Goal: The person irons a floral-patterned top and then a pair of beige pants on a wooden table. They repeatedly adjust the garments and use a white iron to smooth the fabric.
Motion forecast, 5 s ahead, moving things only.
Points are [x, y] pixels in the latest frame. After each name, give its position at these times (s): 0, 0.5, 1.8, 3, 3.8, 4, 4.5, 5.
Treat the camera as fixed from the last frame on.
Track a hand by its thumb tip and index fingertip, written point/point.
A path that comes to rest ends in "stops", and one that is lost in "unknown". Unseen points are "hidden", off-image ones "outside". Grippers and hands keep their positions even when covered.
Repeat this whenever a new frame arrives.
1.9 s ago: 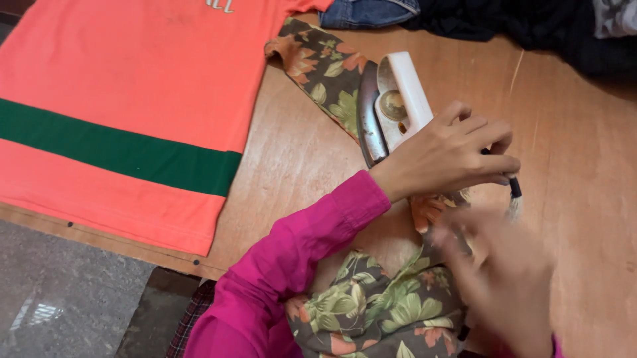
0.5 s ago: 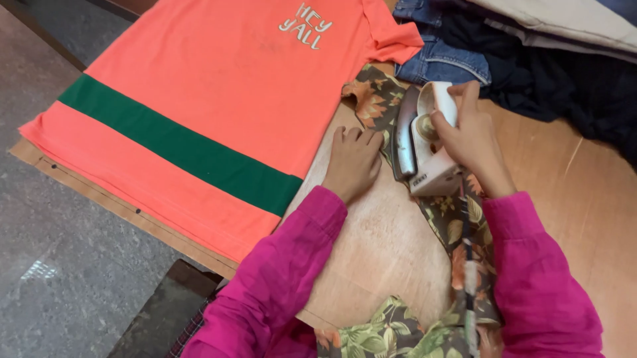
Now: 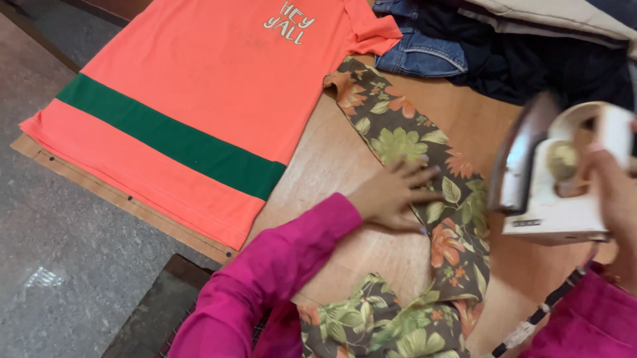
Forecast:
white iron: [557, 169] [606, 172] [434, 158] [421, 165] [431, 175] [431, 152] [463, 185] [502, 221]
floral-patterned top: [443, 244] [494, 255] [459, 250] [432, 309] [432, 309] [432, 309] [456, 315] [477, 333]
left hand: [420, 227]/[442, 194] [537, 319]/[556, 296] [379, 152]/[394, 130] [373, 135]/[380, 103] [371, 143]/[381, 98] [371, 142]/[387, 120] [382, 145]/[382, 136] [383, 144]/[385, 133]
right hand: [574, 144]/[602, 123] outside [444, 138]/[463, 118] [432, 148]/[443, 128] [443, 155]/[457, 134] [443, 128]/[456, 107] [478, 163]/[493, 144] [514, 200]/[530, 179]

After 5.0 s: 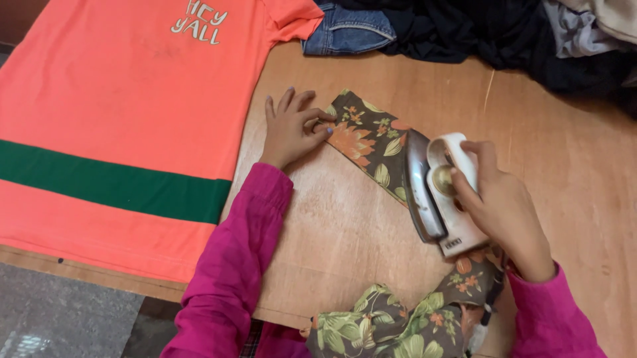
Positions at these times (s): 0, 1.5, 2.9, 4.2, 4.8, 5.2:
white iron: [443, 191] outside outside stops
floral-patterned top: [428, 308] [507, 277] [453, 322] [425, 262] [427, 271] [562, 243]
left hand: [329, 134]/[329, 123] [332, 141]/[352, 131] [391, 326]/[391, 304] [352, 200]/[341, 180] [274, 88]/[271, 70] [267, 81]/[278, 61]
right hand: [454, 167]/[467, 143] outside [504, 261]/[496, 245] [558, 230]/[550, 207] [559, 208]/[560, 194] outside

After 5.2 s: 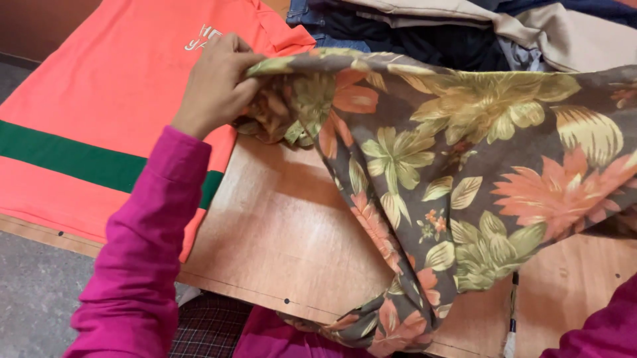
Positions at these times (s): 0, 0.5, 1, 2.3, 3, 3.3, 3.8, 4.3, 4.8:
floral-patterned top: [448, 169] [392, 164] [376, 194] [376, 151] [361, 165] [361, 181] [344, 183] [358, 151] [360, 151]
left hand: [252, 75]/[263, 61] [232, 0]/[237, 23] [245, 111]/[245, 97] unknown
right hand: [577, 169]/[572, 158] [543, 109]/[542, 102] [488, 119]/[484, 116] [493, 36]/[507, 12] [409, 184]/[407, 191] [493, 165]/[469, 152] [499, 183]/[504, 145] [436, 103]/[449, 75] [417, 166]/[412, 171]

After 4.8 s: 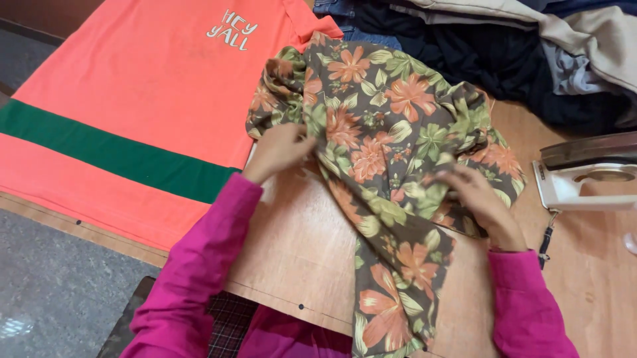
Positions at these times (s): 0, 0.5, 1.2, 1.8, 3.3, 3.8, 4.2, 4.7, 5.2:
floral-patterned top: [388, 154] [383, 129] [413, 133] [406, 146] [359, 157] [348, 155] [357, 157] [379, 142] [375, 152]
left hand: [311, 138]/[303, 140] [295, 149]/[291, 158] [333, 150]/[344, 137] [122, 79]/[175, 112] [286, 42]/[265, 16] [251, 129]/[239, 130] [248, 169]/[230, 176] [208, 60]/[232, 68] [269, 166]/[258, 162]
right hand: [447, 174]/[440, 179] [486, 175]/[479, 180] [532, 168]/[576, 129] [583, 191]/[567, 169] [537, 74]/[573, 44] [449, 218]/[460, 224] [488, 222]/[478, 228] [576, 171]/[570, 153] [482, 224]/[487, 189]

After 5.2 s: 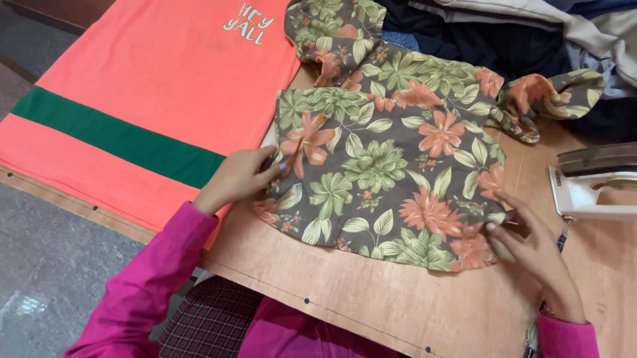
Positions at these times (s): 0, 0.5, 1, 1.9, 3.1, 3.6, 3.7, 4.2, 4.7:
floral-patterned top: [388, 154] [381, 155] [381, 152] [408, 144] [372, 183] [361, 171] [361, 163] [383, 149] [363, 184]
left hand: [279, 167]/[267, 162] [259, 205]/[264, 151] [238, 185]/[263, 156] [347, 197]/[352, 182] [307, 163]/[310, 148] [302, 82]/[306, 78] [318, 54]/[321, 45] [339, 34]/[333, 21] [312, 170]/[302, 125]
right hand: [495, 229]/[501, 193] [495, 234]/[493, 213] [486, 216]/[495, 202] [401, 221]/[399, 190] [437, 255]/[428, 238] [476, 79]/[477, 72] [464, 79]/[475, 63] [465, 101]/[481, 78] [435, 162]/[445, 143]

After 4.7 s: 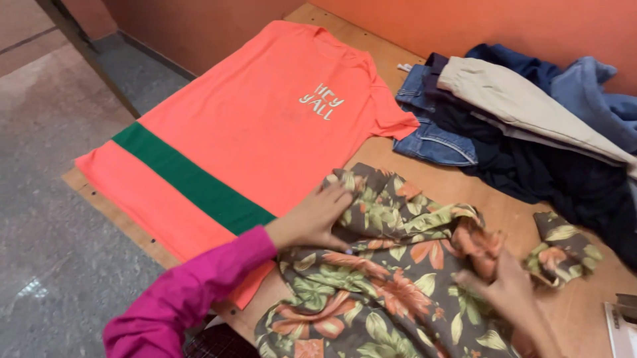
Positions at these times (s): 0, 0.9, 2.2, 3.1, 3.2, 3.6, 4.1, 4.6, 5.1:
floral-patterned top: [393, 268] [289, 175] [292, 181] [285, 181] [263, 178] [239, 164] [246, 172] [240, 150] [243, 153]
left hand: [347, 243]/[348, 199] [213, 76]/[181, 28] [236, 210]/[214, 178] [153, 223]/[164, 217] [95, 183]/[104, 176] [147, 142]/[136, 123] [221, 115]/[214, 107] [170, 65]/[148, 52] [293, 212]/[280, 200]
right hand: [472, 264]/[486, 246] [380, 135]/[384, 125] [375, 240]/[392, 217] [366, 242]/[372, 212] [357, 236]/[359, 205] [323, 241]/[319, 220] [417, 112]/[421, 99] [313, 129]/[321, 141] [350, 143]/[362, 137]

